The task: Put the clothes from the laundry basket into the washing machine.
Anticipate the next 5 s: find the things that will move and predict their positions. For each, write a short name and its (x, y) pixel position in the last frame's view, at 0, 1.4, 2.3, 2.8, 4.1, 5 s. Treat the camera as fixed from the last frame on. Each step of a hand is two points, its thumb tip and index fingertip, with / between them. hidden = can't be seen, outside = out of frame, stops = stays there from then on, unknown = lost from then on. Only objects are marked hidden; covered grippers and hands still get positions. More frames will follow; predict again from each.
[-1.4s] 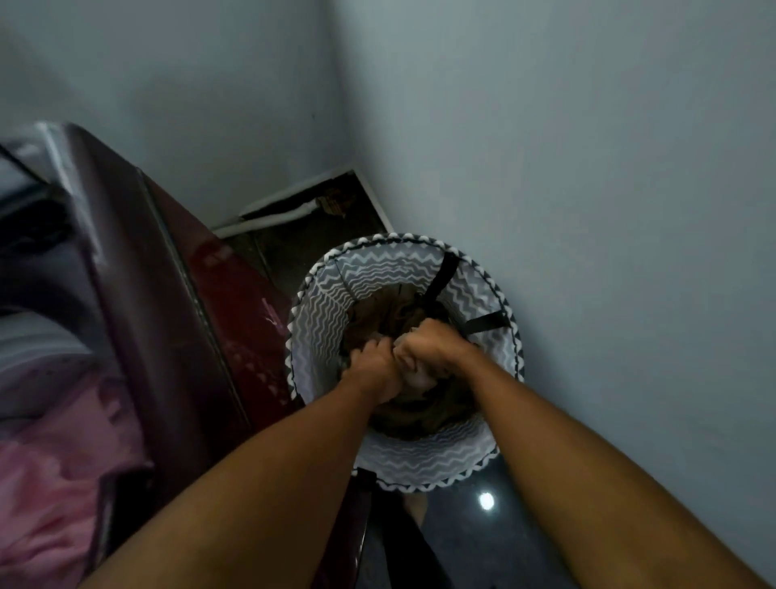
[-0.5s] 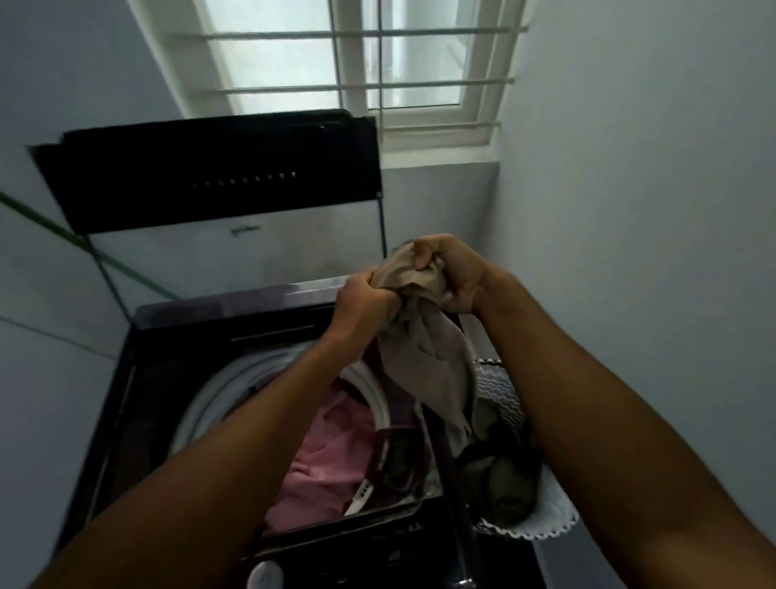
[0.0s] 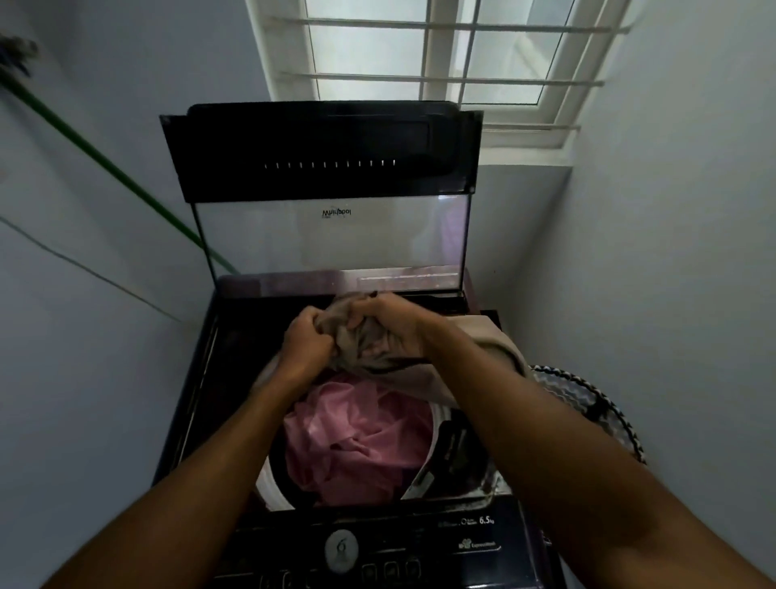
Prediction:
large tan cloth: (394, 355) (474, 395) (398, 383) (432, 368) (474, 412) (473, 412)
left hand: (333, 336)/(331, 330) (500, 358)/(498, 359) (425, 307)/(431, 295) (334, 355)/(340, 338) (487, 373)/(501, 344) (457, 355)/(474, 337)
right hand: (350, 326)/(342, 329) (474, 379)/(497, 348) (421, 310)/(431, 315) (336, 357)/(349, 351) (469, 374)/(492, 355) (485, 352)/(487, 341)

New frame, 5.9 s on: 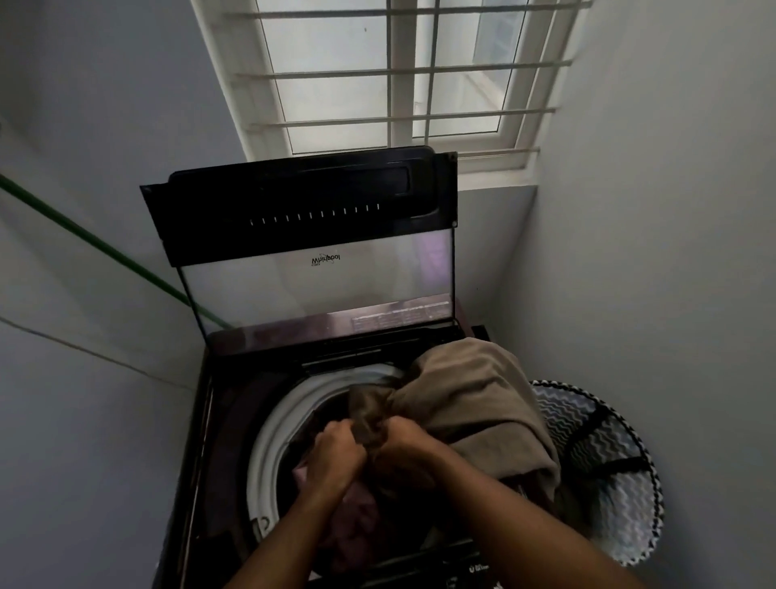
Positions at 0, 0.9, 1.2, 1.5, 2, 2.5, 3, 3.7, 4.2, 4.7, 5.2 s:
large tan cloth: (461, 407) (467, 438) (469, 432) (472, 436) (460, 417) (459, 400) (480, 404) (422, 405) (425, 410) (399, 457) (360, 434)
left hand: (362, 444)/(362, 438) (493, 420)/(495, 358) (487, 411)/(498, 358) (491, 393)/(499, 369) (428, 390)/(416, 372) (354, 461)/(340, 437) (416, 427)/(408, 383) (499, 391)/(488, 357) (499, 381)/(490, 360) (424, 395)/(411, 376) (355, 449)/(350, 439)
right hand: (372, 456)/(379, 453) (475, 393)/(510, 369) (473, 390)/(496, 370) (485, 383)/(497, 374) (432, 363)/(434, 371) (341, 444)/(355, 418) (417, 386)/(426, 365) (473, 408)/(489, 389) (506, 384)/(509, 385) (419, 397)/(427, 389) (361, 462)/(363, 462)

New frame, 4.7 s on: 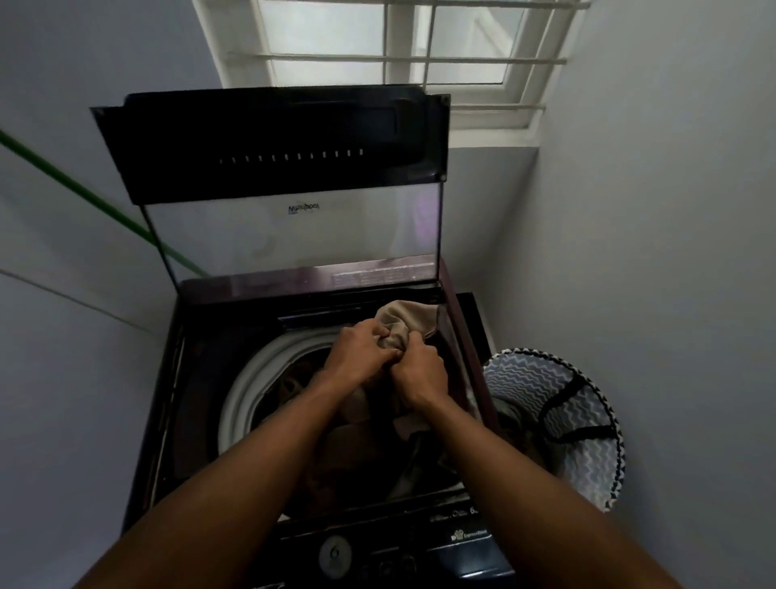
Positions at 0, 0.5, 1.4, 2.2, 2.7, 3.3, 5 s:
large tan cloth: (370, 413) (335, 389) (330, 433) (347, 421) stops
small beige cloth: hidden hidden hidden hidden (535, 461) (543, 460) (584, 378)
left hand: (400, 354)/(388, 335) (329, 403)/(325, 394) (322, 439)/(319, 429) (410, 366)/(419, 361) (512, 378)/(527, 378) (543, 431)/(534, 434) (570, 402)/(565, 371)
right hand: (395, 356)/(404, 349) (333, 416)/(337, 416) (324, 437)/(327, 432) (416, 381)/(423, 384) (534, 397)/(534, 402) (556, 450)/(556, 455) (592, 357)/(571, 360)

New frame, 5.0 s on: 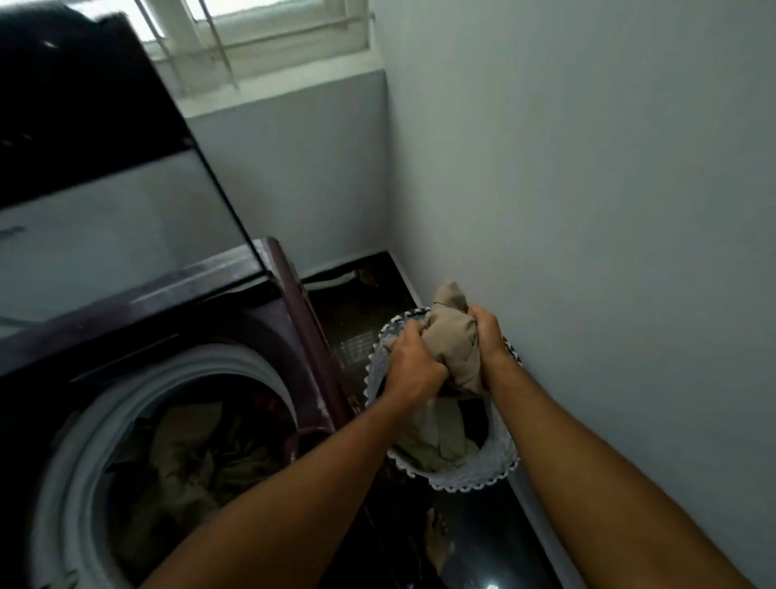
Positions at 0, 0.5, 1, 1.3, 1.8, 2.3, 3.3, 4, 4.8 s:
small beige cloth: (451, 340) (313, 334) (191, 421) (193, 452) (153, 485) (183, 438) (221, 445) stops
left hand: (441, 371)/(431, 338) (309, 344)/(297, 316) (175, 434)/(161, 406) (184, 463)/(180, 430) (139, 462)/(149, 446) (170, 458)/(187, 424) (186, 419)/(199, 399) (339, 369)/(355, 366) (419, 381)/(421, 379)

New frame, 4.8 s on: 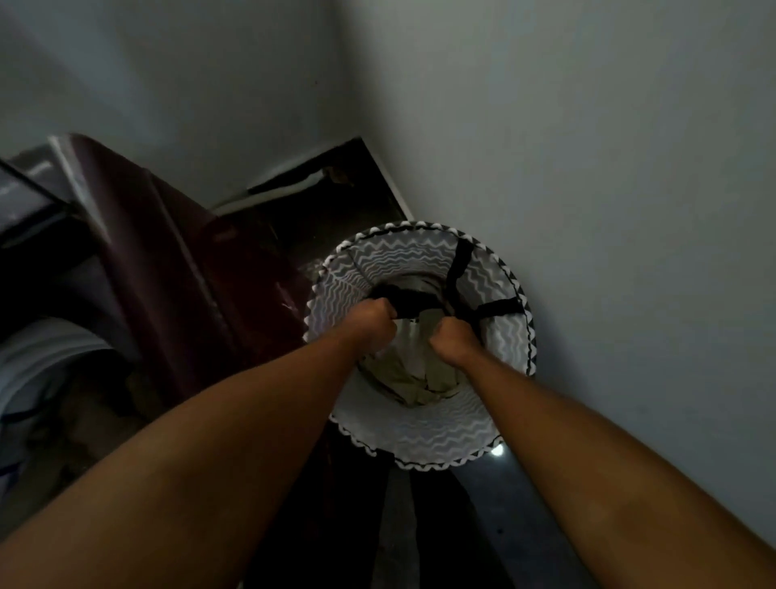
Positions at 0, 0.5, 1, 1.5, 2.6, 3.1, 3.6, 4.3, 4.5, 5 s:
white cloth: (412, 362) (411, 356) (409, 354) (410, 356) (397, 383) (184, 475) outside (3, 550) stops
dark olive cloth: (406, 300) (406, 300) (406, 300) (406, 300) hidden (284, 499) outside outside outside outside
left hand: (387, 324)/(391, 318) (382, 347)/(374, 328) (395, 350)/(386, 335) (405, 352)/(395, 333) (388, 343)/(379, 330) (136, 335)/(175, 286) outside outside outside (75, 383)/(30, 296)
right hand: (431, 337)/(437, 343) (400, 343)/(411, 335) (411, 345)/(413, 343) (413, 336)/(421, 327) (399, 316)/(377, 331) (177, 304)/(111, 334) outside outside outside (105, 314)/(152, 265)

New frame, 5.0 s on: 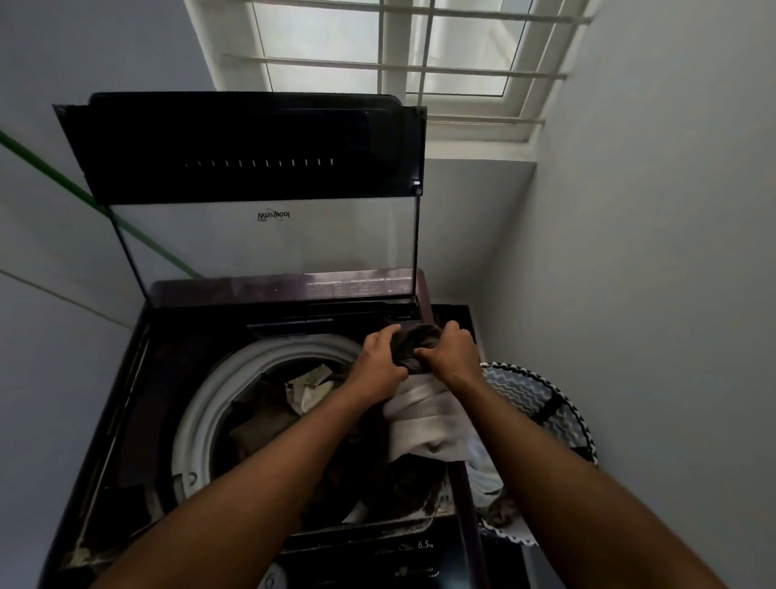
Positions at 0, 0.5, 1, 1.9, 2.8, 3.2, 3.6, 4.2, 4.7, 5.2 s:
white cloth: (427, 423) (427, 423) (427, 423) (425, 427) (408, 401) (343, 388) (395, 414) (391, 408) (386, 405) (379, 407)
dark olive cloth: (415, 345) (319, 350) (259, 436) (278, 415) (278, 415) hidden hidden hidden hidden hidden
left hand: (402, 373)/(395, 328) (330, 339)/(324, 296) (254, 418)/(265, 384) (445, 415)/(454, 385) (437, 385)/(430, 344) (350, 379)/(341, 330) (290, 420)/(299, 405) (443, 350)/(454, 336) (449, 377)/(449, 351) (447, 374)/(448, 356)
right hand: (416, 349)/(442, 338) (311, 306)/(321, 303) (266, 393)/(268, 394) (439, 360)/(470, 378) (425, 320)/(416, 326) (341, 318)/(329, 327) (308, 401)/(303, 406) (409, 374)/(408, 364) (440, 383)/(456, 365) (459, 378)/(460, 383)

